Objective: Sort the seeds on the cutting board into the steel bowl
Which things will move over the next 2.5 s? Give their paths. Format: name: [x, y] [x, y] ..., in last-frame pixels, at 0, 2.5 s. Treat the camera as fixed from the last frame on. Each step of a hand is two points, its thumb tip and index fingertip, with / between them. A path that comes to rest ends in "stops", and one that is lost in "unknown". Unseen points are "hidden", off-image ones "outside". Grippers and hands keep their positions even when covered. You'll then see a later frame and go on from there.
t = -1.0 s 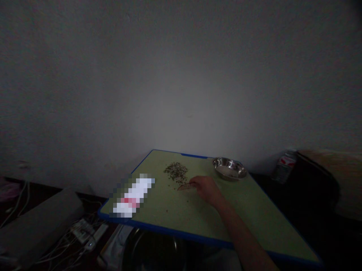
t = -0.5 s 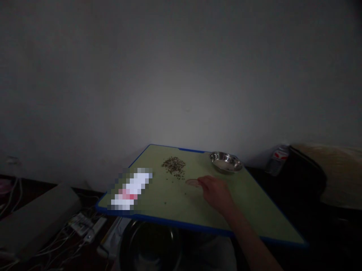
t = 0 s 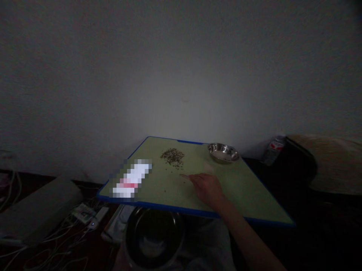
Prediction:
small translucent scraper: [186, 176] [184, 168]
left hand: [148, 232]/[145, 212] [133, 231]/[148, 218]
right hand: [195, 182]/[188, 180] [191, 168]/[189, 171]

